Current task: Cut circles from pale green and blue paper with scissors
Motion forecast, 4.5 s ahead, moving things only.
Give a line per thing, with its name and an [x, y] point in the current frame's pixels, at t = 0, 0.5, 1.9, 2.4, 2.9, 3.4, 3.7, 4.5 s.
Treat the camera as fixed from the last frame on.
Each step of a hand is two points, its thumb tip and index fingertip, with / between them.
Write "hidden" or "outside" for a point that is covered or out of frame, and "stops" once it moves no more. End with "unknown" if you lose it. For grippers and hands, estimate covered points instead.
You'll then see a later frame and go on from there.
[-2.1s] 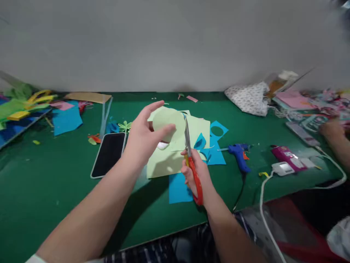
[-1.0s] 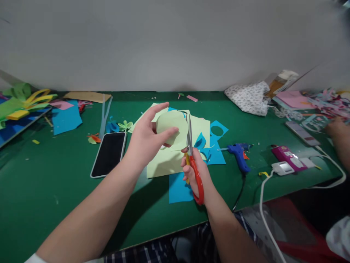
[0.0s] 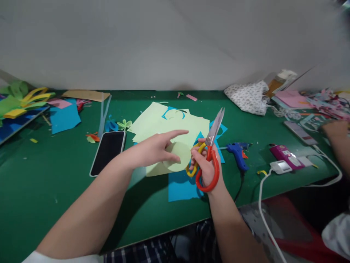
red and yellow handled scissors: [208, 152] [204, 153] [193, 159] stops
pale green paper circle: [178, 156] [183, 144] [175, 128] [177, 129] [176, 128] [176, 128] [176, 128] [172, 124]
left hand: [184, 159]/[189, 132] [186, 142]/[183, 119] [184, 127]/[174, 111] [186, 130]/[176, 112] [185, 129]/[175, 110] [184, 129]/[175, 111] [184, 129]/[175, 111] [179, 125]/[167, 105]
right hand: [192, 149]/[199, 142] [187, 153]/[194, 145] [179, 164]/[183, 149] [181, 162]/[183, 149] [180, 162]/[183, 150] [182, 162]/[183, 150] [182, 161]/[182, 150] [179, 159]/[180, 153]

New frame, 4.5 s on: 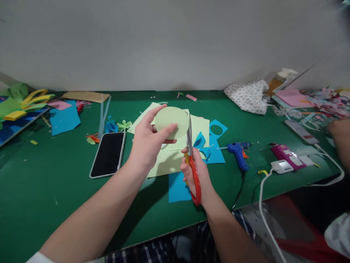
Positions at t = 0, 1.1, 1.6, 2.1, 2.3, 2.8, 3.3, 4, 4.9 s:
left hand: [178, 125]/[167, 105] [179, 130]/[170, 105] [179, 126]/[166, 102] [176, 125]/[161, 100] [175, 124]/[160, 100] [178, 127]/[166, 103] [181, 131]/[172, 106] [177, 129]/[168, 105] [172, 123]/[161, 101]

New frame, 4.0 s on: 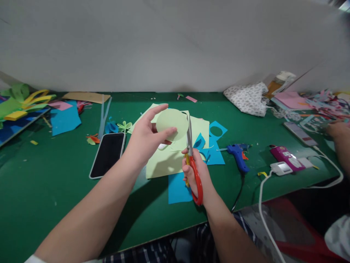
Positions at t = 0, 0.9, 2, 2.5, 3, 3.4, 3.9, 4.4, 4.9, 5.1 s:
red and yellow handled scissors: [192, 161] [191, 161] [194, 158] [215, 154] [204, 155] [197, 158] [199, 158] [212, 154] [209, 152] [207, 154]
pale green paper circle: [172, 126] [169, 122] [174, 128] [190, 147] [181, 132] [182, 131] [182, 133] [185, 148] [186, 145] [180, 136]
left hand: [177, 130]/[168, 106] [173, 125]/[161, 102] [182, 133]/[173, 108] [192, 147]/[189, 129] [187, 134]/[181, 120] [189, 135]/[183, 124] [187, 138]/[184, 125] [190, 149]/[188, 129] [194, 146]/[191, 141] [190, 135]/[182, 128]
right hand: [178, 161]/[181, 155] [177, 162]/[180, 157] [183, 157]/[184, 149] [198, 152]/[206, 142] [190, 157]/[195, 143] [183, 162]/[188, 146] [187, 161]/[189, 148] [194, 154]/[202, 144] [193, 152]/[199, 144] [193, 153]/[197, 143]

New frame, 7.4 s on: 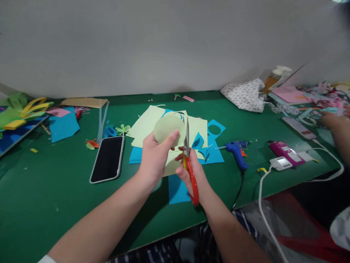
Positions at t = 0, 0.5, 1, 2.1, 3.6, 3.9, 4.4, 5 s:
pale green paper circle: [170, 131] [170, 132] [169, 130] [166, 125] [169, 129] [168, 129] [170, 131] [171, 131]
left hand: [180, 131]/[176, 131] [181, 132]/[176, 131] [179, 130]/[175, 129] [173, 125]/[168, 123] [180, 130]/[175, 132] [179, 130]/[174, 131] stops

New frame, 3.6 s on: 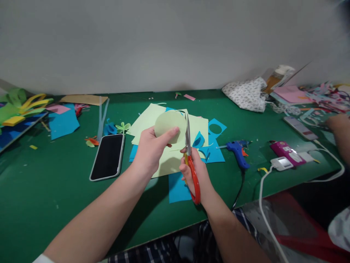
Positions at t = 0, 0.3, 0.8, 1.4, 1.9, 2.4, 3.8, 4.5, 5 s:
red and yellow handled scissors: [190, 159] [190, 159] [191, 159] [190, 159] [191, 159] [204, 153] [185, 176] stops
pale green paper circle: [170, 127] [169, 127] [170, 129] [171, 129] [173, 130] [180, 145] [175, 148] [177, 153] [174, 152]
blue paper circle: [199, 140] [199, 140] [199, 140] [199, 140] [199, 140] [199, 140] [199, 140] [176, 146] [172, 148]
left hand: [181, 128]/[176, 130] [180, 128]/[175, 129] [180, 132]/[175, 131] [180, 131]/[177, 129] [182, 132]/[178, 132] [188, 149]/[180, 151] [178, 147]/[167, 136] [178, 150]/[174, 151] [174, 150]/[157, 134]
right hand: [177, 161]/[180, 154] [177, 161]/[180, 155] [179, 161]/[181, 147] [178, 163]/[180, 148] [179, 159]/[181, 150] [188, 152]/[194, 143] [209, 137]/[204, 129] [181, 145]/[180, 144] [176, 152]/[179, 138]

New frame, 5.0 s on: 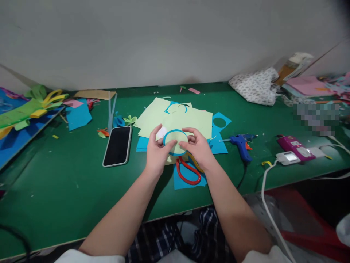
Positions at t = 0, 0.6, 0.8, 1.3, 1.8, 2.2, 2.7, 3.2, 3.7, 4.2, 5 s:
pale green paper circle: [177, 142] [178, 141] [177, 142] [192, 133] [191, 136] [178, 138] [172, 137] [177, 137] stops
left hand: [176, 140]/[162, 125] [180, 142]/[168, 126] [180, 142]/[168, 126] [179, 133]/[172, 124] [183, 129]/[183, 128] [179, 138]/[174, 136] [172, 136]/[169, 134] [173, 135]/[170, 128] [175, 138]/[165, 128] [178, 140]/[167, 126] [176, 140]/[169, 128]
right hand: [178, 142]/[182, 130] [180, 141]/[183, 132] [180, 140]/[184, 133] [196, 131]/[198, 126] [194, 134]/[196, 125] [185, 139]/[187, 127] [174, 145]/[172, 138] [180, 138]/[177, 139] [180, 138]/[184, 135] [179, 139]/[181, 133] [180, 139]/[181, 139]

